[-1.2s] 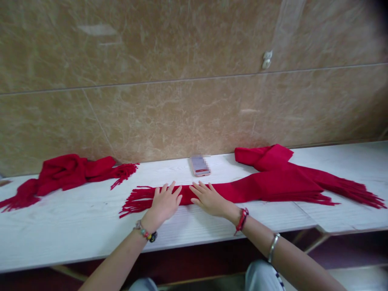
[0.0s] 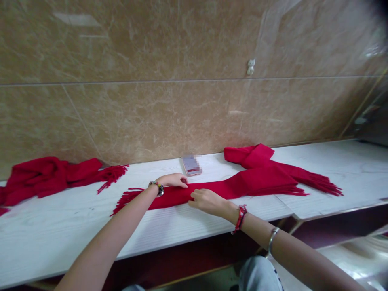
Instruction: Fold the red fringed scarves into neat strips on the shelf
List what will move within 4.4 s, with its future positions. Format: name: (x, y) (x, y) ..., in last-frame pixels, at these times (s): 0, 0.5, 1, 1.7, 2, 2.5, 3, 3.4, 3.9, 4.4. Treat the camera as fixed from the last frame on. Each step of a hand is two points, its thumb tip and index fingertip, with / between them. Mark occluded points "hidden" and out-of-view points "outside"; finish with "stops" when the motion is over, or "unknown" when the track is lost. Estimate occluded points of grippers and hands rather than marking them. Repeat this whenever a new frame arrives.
red fringed scarf: (226, 188) (223, 189) (225, 186) (210, 172) (252, 168) (270, 176) (272, 178) (264, 179) stops
left hand: (187, 188)/(187, 189) (193, 184)/(193, 186) (201, 184)/(200, 185) (213, 162)/(214, 160) (258, 142)/(260, 139) (273, 181)/(267, 160) (263, 183)/(261, 167) (238, 180)/(248, 166) (241, 183)/(256, 179) (239, 185)/(257, 181)
right hand: (192, 204)/(193, 204) (197, 195)/(195, 197) (210, 194)/(208, 197) (222, 173)/(217, 172) (277, 153)/(265, 151) (295, 174)/(281, 171) (298, 175)/(284, 169) (291, 171)/(280, 167) (290, 179)/(276, 173) (289, 183)/(276, 176)

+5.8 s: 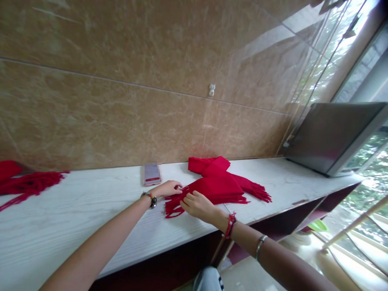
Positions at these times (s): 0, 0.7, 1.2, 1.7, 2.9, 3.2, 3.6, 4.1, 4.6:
red fringed scarf: (212, 190) (212, 190) (219, 189) (215, 193) (221, 190) (220, 190) stops
left hand: (182, 192)/(183, 190) (178, 191)/(174, 195) (219, 160)/(218, 165) (200, 187)/(200, 175) (213, 191)/(213, 183) (211, 195)/(213, 187) (208, 188)/(209, 180) (208, 192)/(209, 181) (207, 193)/(209, 183)
right hand: (186, 205)/(185, 206) (185, 193)/(181, 192) (230, 176)/(232, 172) unknown

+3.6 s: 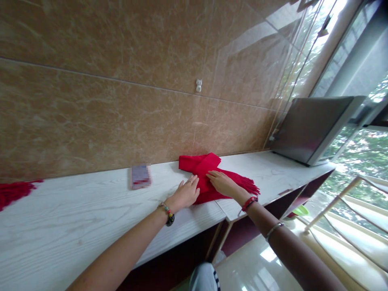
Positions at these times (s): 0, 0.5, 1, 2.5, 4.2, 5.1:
red fringed scarf: (208, 190) (209, 189) (208, 190) (207, 192) (115, 205) (114, 205)
left hand: (198, 187)/(200, 179) (199, 191)/(199, 180) (198, 192)/(200, 181) (204, 205)/(206, 180) (117, 221)/(131, 188) (114, 217)/(129, 189)
right hand: (212, 180)/(205, 175) (223, 180)/(219, 184) (206, 175)/(202, 176) (222, 197)/(210, 180) (143, 196)/(134, 194) (140, 204)/(135, 203)

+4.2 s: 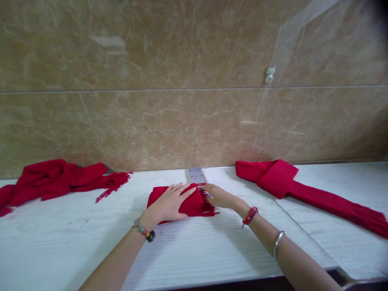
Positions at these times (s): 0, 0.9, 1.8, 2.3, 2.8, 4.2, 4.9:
red fringed scarf: (185, 202) (185, 198) (184, 199) (182, 199) (181, 200) (167, 206) (167, 206)
left hand: (186, 218)/(196, 188) (184, 214)/(196, 190) (177, 210)/(190, 185) (167, 207)/(180, 181) (158, 209)/(178, 187) (193, 216)/(196, 206) (190, 215)/(192, 205)
right hand: (206, 198)/(196, 194) (204, 206)/(198, 204) (209, 204)/(206, 209) (224, 200)/(218, 205) (250, 193)/(249, 198) (220, 203)/(216, 192) (225, 201)/(217, 196)

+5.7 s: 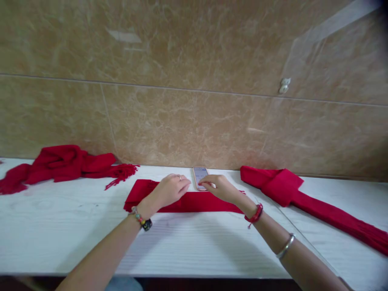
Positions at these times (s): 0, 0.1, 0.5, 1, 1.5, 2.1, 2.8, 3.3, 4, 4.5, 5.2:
red fringed scarf: (185, 202) (185, 202) (171, 204) (169, 202) (170, 202) (169, 202) (177, 191) (198, 193) (199, 195) (195, 198) (195, 196)
left hand: (187, 186)/(189, 187) (172, 174)/(174, 176) (148, 174)/(146, 181) (150, 177)/(154, 179) (150, 182)/(156, 181) (154, 177)/(156, 178) (168, 172)/(171, 170) (181, 193)/(184, 184) (176, 185)/(171, 184) (168, 181)/(166, 178) (183, 186)/(184, 182)
right hand: (203, 185)/(197, 187) (188, 183)/(182, 184) (159, 191)/(161, 186) (156, 190)/(156, 186) (159, 195)/(158, 195) (157, 192)/(159, 194) (207, 174)/(204, 174) (243, 171)/(241, 170) (230, 187)/(229, 183) (229, 197)/(225, 178) (230, 197)/(223, 178)

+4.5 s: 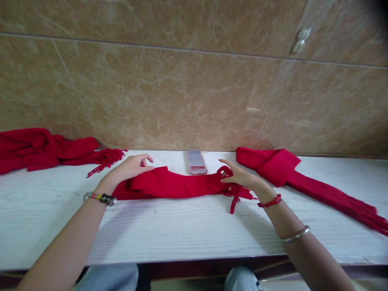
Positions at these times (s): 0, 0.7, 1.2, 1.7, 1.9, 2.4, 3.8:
red fringed scarf: (181, 185) (180, 183) (176, 180) (177, 180) (175, 179) (170, 180) (176, 182)
left hand: (154, 167)/(152, 163) (170, 171)/(172, 166) (189, 201)/(199, 193) (189, 196)/(197, 190) (195, 200)/(199, 190) (197, 207)/(204, 191) (173, 181)/(189, 180)
right hand: (221, 181)/(218, 161) (223, 180)/(216, 161) (224, 182)/(216, 162) (224, 183)/(216, 165) (229, 179)/(222, 163) (225, 189)/(216, 173) unknown

